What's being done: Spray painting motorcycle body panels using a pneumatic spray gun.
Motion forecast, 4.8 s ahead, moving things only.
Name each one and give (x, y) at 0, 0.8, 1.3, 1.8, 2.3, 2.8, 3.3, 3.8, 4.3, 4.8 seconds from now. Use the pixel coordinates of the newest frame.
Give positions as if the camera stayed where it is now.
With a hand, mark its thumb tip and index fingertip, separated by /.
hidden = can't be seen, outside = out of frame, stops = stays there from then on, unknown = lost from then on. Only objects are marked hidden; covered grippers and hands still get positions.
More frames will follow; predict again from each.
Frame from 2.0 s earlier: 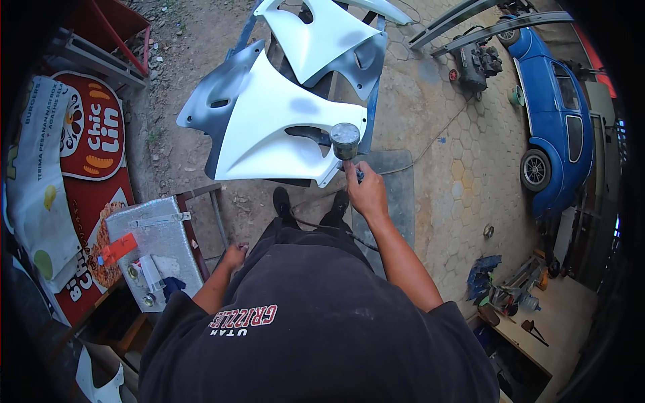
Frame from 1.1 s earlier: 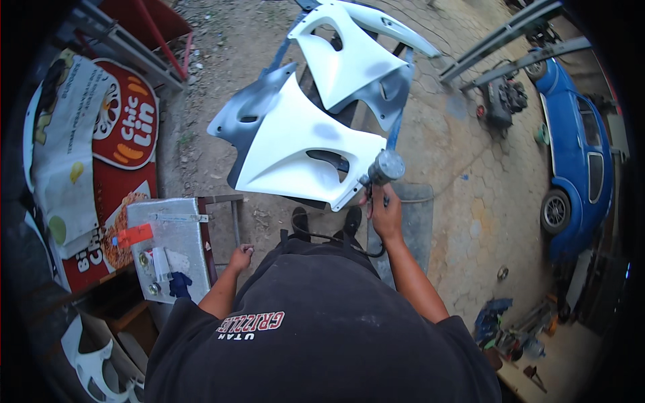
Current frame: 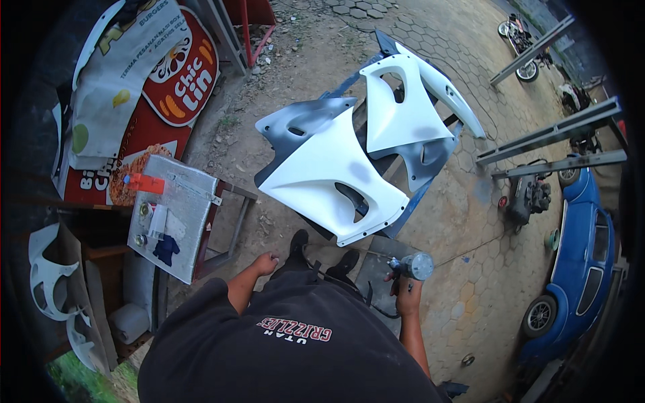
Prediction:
pneumatic spray gun with paint cup: (410, 269) (367, 176) (402, 106) (364, 100) (345, 113) (349, 110) (343, 116) (350, 111) (342, 118) (349, 113)
black air hose: (363, 300) (323, 265) (343, 244) (339, 248) (343, 257) stops
left hand: (278, 260)/(277, 257) (310, 262)/(320, 251) (283, 263)/(283, 257) (276, 270)/(276, 264) (279, 272)/(278, 267) (280, 270)/(278, 266) (279, 267)/(278, 264) stops
right hand: (403, 271)/(394, 268) (365, 180)/(337, 192) (404, 108)/(384, 131) (360, 103)/(361, 134) (339, 117)/(346, 146) (345, 115)/(350, 143) (338, 122)/(346, 150) (346, 117)/(351, 144) (338, 123)/(345, 152) (343, 118)/(348, 146)

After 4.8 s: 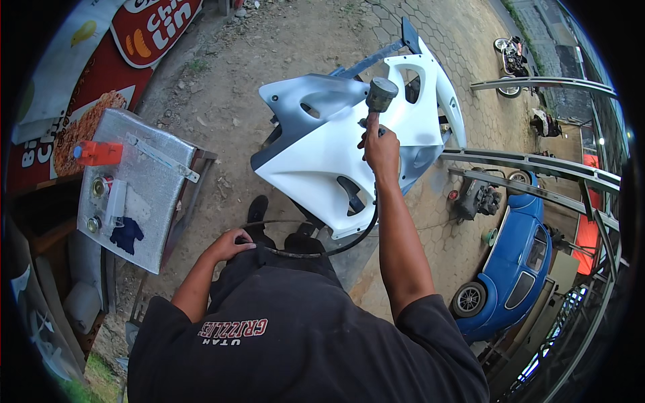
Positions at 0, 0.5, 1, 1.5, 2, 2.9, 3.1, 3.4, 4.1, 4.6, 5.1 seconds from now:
pneumatic spray gun with paint cup: (376, 109) (338, 85) (324, 94) (326, 92) (335, 81) (317, 76) (340, 77) (324, 90) (365, 96) (400, 182) (390, 230)
black air hose: (338, 251) (322, 237) (326, 242) (326, 240) (324, 233) (319, 231) (324, 228) (324, 239) (321, 239) (321, 274) (309, 275)
left hand: (254, 247)/(250, 243) (248, 250)/(241, 249) (249, 252)/(242, 250) (249, 250)/(242, 248) (248, 249)/(241, 249) (243, 246)/(239, 249) (243, 245)/(239, 248) (244, 245)/(239, 247) (239, 245)/(235, 248) (242, 240)/(240, 238) (260, 239)/(261, 235)
right hand: (371, 113)/(363, 140) (335, 94)/(328, 112) (321, 102)/(320, 133) (325, 101)/(326, 125) (329, 91)/(326, 109) (314, 82)/(315, 110) (333, 84)/(332, 108) (322, 97)/(322, 127) (358, 102)/(347, 124) (397, 187)/(372, 195) (388, 233)/(360, 229)

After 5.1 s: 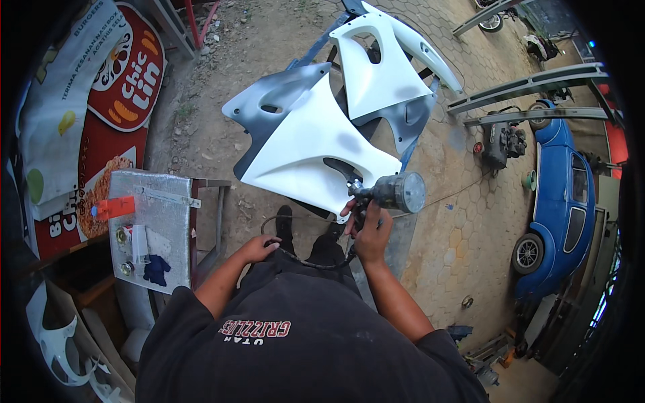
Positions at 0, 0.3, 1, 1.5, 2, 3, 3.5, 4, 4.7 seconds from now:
pneumatic spray gun with paint cup: (381, 194) (405, 204) (456, 193) (442, 206) (442, 215) (458, 258) (458, 255) (464, 258) (575, 163)
white and gray motorcycle side fairing: (305, 136) (305, 136) (305, 136) (306, 137) (307, 138) (194, 11) outside outside (265, 2)
black air hose: (324, 267) (332, 259) (375, 278) (383, 281) (385, 285) (405, 285) (405, 287) (412, 287) (473, 330)
left hand: (278, 245)/(281, 241) (309, 250)/(310, 254) (270, 207)/(266, 205) (271, 174)/(269, 170) (272, 172)/(274, 163) (142, 158)/(145, 122) (142, 156)/(153, 104) (150, 136)/(168, 83) (267, 143)/(245, 115)
right hand: (376, 198)/(351, 204) (400, 205)/(368, 202) (456, 199)/(421, 202) (443, 212)/(409, 215) (441, 220)/(407, 221) (454, 268)/(430, 242) (450, 260)/(435, 238) (458, 261)/(444, 240) (569, 197)/(512, 197)

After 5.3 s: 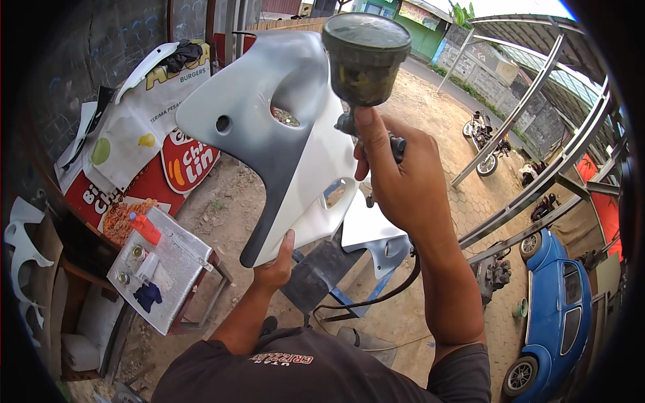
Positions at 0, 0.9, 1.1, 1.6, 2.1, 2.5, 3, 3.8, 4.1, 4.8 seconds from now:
pneumatic spray gun with paint cup: (364, 96) (333, 101) (336, 103) (340, 98) (370, 90) (338, 99) (398, 89) (366, 94) (381, 82) (374, 90)
left hand: (291, 235)/(289, 221) (287, 238)/(286, 224) (289, 238)/(288, 225) (290, 239)/(290, 226) (289, 239)/(287, 223) (287, 239)/(285, 224) (280, 239)/(275, 219) stops
right hand: (367, 111)/(366, 156) (334, 122)/(353, 167) (339, 123)/(357, 165) (339, 121)/(353, 168) (366, 111)/(376, 158) (342, 121)/(354, 162) (394, 99)/(388, 149) (366, 111)/(364, 150) (377, 90)/(379, 135) (375, 104)/(374, 152)

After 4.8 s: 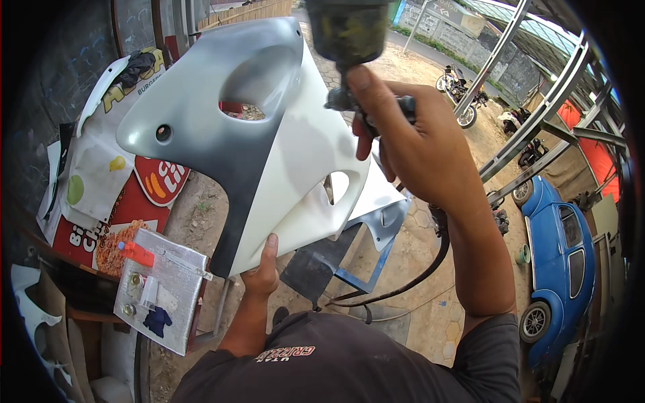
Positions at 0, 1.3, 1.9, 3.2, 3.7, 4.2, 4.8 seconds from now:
pneumatic spray gun with paint cup: (351, 60) (478, 268) (457, 284) (463, 317) (461, 315) (458, 310) (458, 308)
white and gray motorcycle side fairing: (269, 143) (268, 129) (311, 121) (434, 164) (431, 173) (419, 166) (401, 149)
black air hose: (411, 284) (424, 340) (417, 351) (409, 367) (405, 366) stops
left hand: (270, 240)/(259, 220) (190, 199)/(201, 180) (215, 195)/(227, 167) (342, 173)/(359, 149) (337, 175)/(359, 157) (332, 170)/(350, 153) (327, 162)/(339, 144)
right hand: (356, 77)/(360, 131) (475, 271)/(453, 277) (456, 288)/(437, 291) (460, 320)/(444, 321) (457, 318)/(441, 319) (456, 314)/(439, 315) (454, 311)/(438, 312)

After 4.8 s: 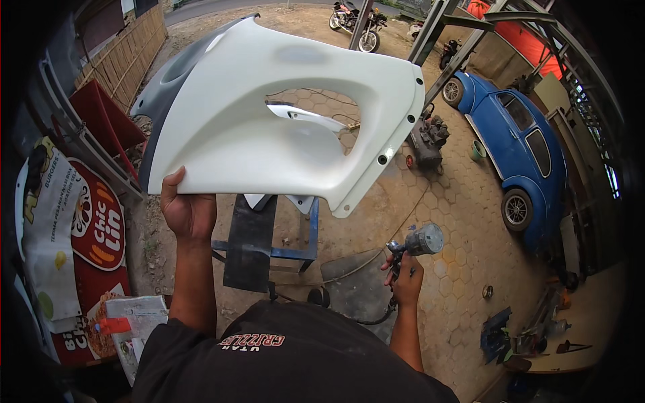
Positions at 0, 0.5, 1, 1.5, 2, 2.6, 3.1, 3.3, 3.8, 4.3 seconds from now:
pneumatic spray gun with paint cup: (411, 246) (411, 244) (407, 242) (401, 243) (398, 242) (381, 235) (374, 242) (375, 248) (375, 252) (376, 256)
white and gray motorcycle side fairing: (252, 111) (228, 103) (219, 104) (218, 112) (175, 144) (187, 241) (208, 244) (208, 241) (211, 236) (213, 238)
left hand: (176, 172)/(185, 144) (155, 180)/(162, 148) (152, 182)/(160, 151) (153, 188)/(161, 159) (130, 218)/(134, 195) (160, 287)/(162, 275) (183, 284)/(184, 273) (186, 280)/(187, 271) (186, 274)/(187, 264) unknown
right hand: (407, 253)/(391, 257) (406, 249)/(390, 254) (403, 248)/(388, 255) (397, 249)/(382, 253) (393, 251)/(380, 253) (379, 241)/(367, 250) (372, 249)/(362, 257) (373, 254)/(363, 260) (374, 259)/(364, 265) (373, 263)/(364, 268)

